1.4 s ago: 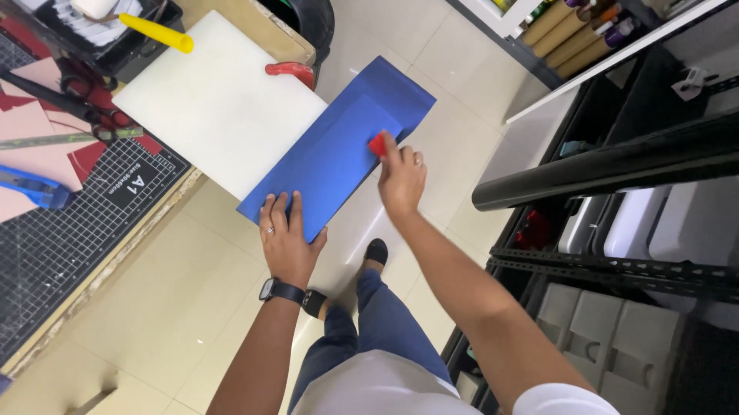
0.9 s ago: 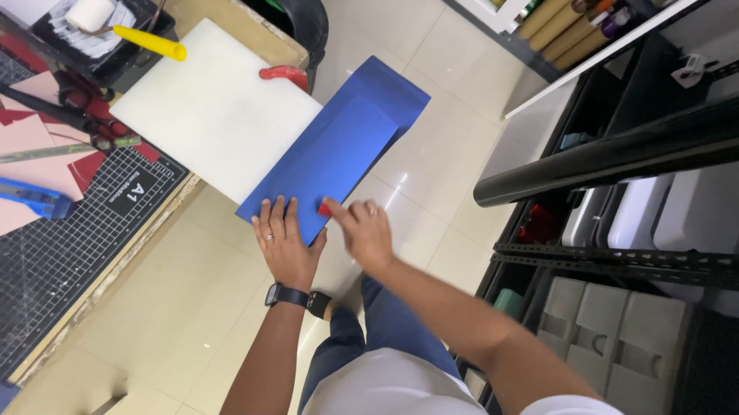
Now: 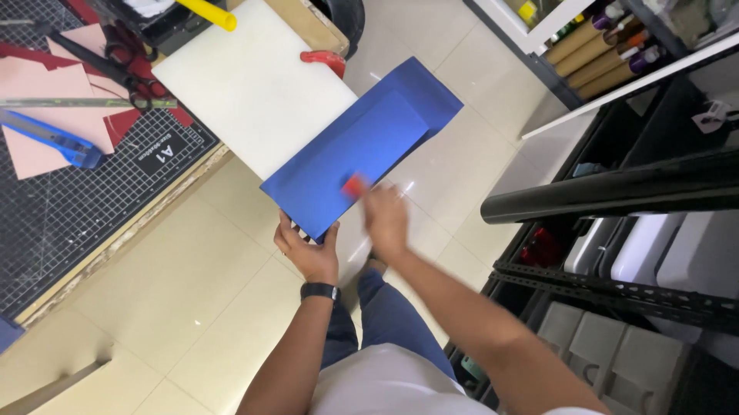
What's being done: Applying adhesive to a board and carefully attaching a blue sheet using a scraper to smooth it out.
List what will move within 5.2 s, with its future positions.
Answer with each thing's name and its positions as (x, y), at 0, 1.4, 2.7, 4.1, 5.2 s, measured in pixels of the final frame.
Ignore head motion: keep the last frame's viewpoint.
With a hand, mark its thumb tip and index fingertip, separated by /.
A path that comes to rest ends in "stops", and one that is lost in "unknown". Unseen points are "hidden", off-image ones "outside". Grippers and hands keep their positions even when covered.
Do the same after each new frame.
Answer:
red plastic scraper: (353, 187) (321, 228) (281, 196) (327, 230) (330, 223)
right hand: (356, 213)/(344, 192) (334, 221)/(317, 223) (296, 198)/(286, 194) (338, 226)/(330, 221) (340, 230)/(337, 219)

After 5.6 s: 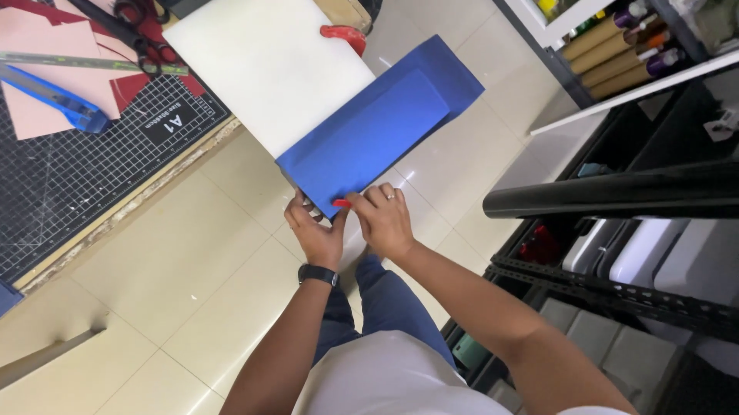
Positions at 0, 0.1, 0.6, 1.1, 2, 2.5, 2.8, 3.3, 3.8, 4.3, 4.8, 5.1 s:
red plastic scraper: (342, 204) (341, 211) (330, 206) (301, 180) (377, 134) (354, 160) (356, 157) (345, 166) (324, 170) (379, 108) (378, 133) (378, 136)
right hand: (353, 210)/(348, 202) (354, 211)/(349, 205) (340, 199)/(334, 195) (314, 172)/(303, 169) (380, 158)/(375, 137) (366, 172)/(358, 149) (367, 168)/(359, 145) (356, 182)/(350, 155) (344, 179)/(335, 162) (383, 126)/(378, 106) (385, 135)/(373, 120) (384, 135)/(372, 123)

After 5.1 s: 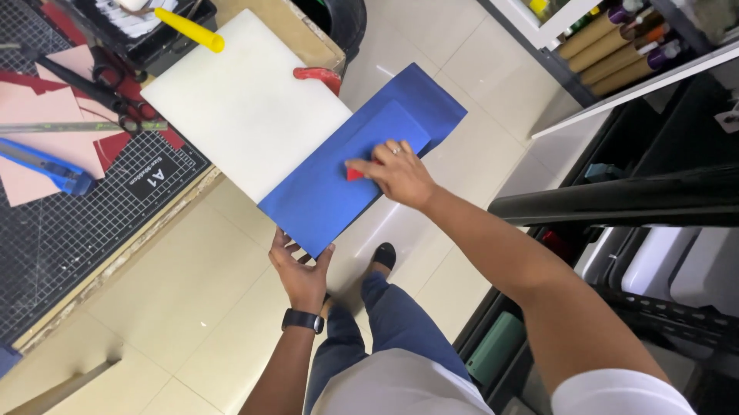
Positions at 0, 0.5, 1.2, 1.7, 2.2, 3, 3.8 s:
red plastic scraper: (354, 173) (330, 156) (276, 198) (286, 216) (337, 218) (349, 202) (358, 212)
right hand: (361, 171)/(348, 160) (342, 171)/(329, 160) (293, 196)/(277, 194) (305, 212)/(288, 213) (344, 208)/(331, 211) (360, 191)/(349, 193) (364, 204)/(359, 211)

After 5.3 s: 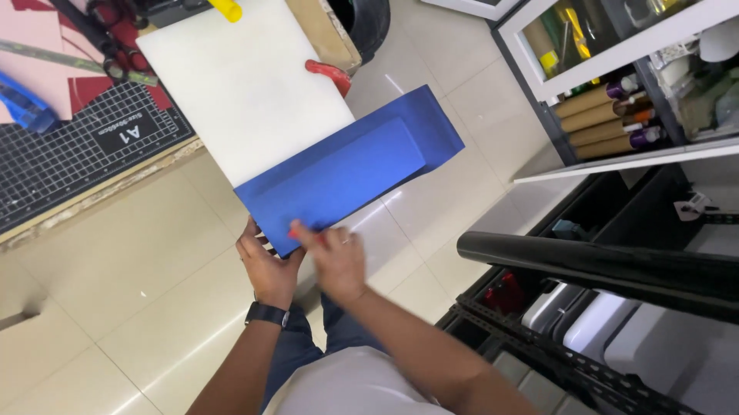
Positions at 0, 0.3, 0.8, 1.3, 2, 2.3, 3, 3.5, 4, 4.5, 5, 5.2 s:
red plastic scraper: (297, 232) (391, 170) (337, 200) (379, 141) (332, 141) (345, 153) (322, 144) (310, 153) (264, 181) (250, 191) (353, 145) (260, 190)
left hand: (307, 243)/(248, 219) (307, 243)/(247, 217) (307, 244)/(247, 219) (305, 244)/(246, 219) (306, 244)/(245, 217) (307, 243)/(247, 217) (305, 243)/(245, 216) (306, 242)/(248, 216) (305, 242)/(250, 215) (306, 243)/(250, 216) (309, 250)/(247, 216) (297, 262)/(243, 216)
right hand: (328, 239)/(312, 211) (387, 189)/(384, 176) (358, 208)/(351, 187) (376, 159)/(376, 133) (347, 143)/(332, 134) (359, 154)/(348, 149) (333, 143)/(322, 135) (320, 156)/(308, 147) (276, 180)/(264, 173) (262, 189)/(248, 181) (346, 163)/(344, 143) (285, 200)/(271, 175)

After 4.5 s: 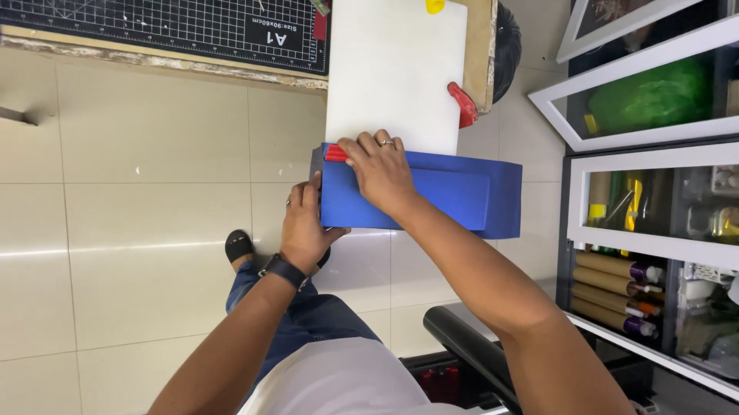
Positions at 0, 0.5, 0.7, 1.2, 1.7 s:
red plastic scraper: (336, 152) (449, 175) (348, 158) (418, 187) (420, 204)
left hand: (346, 227)/(318, 172) (346, 235)/(316, 170) (332, 239)/(314, 169) (305, 216)/(320, 166) (307, 209)/(320, 168)
right hand: (348, 158)/(340, 142) (431, 185)/(443, 168) (360, 180)/(367, 152) (412, 206)/(427, 184) (403, 232)/(421, 201)

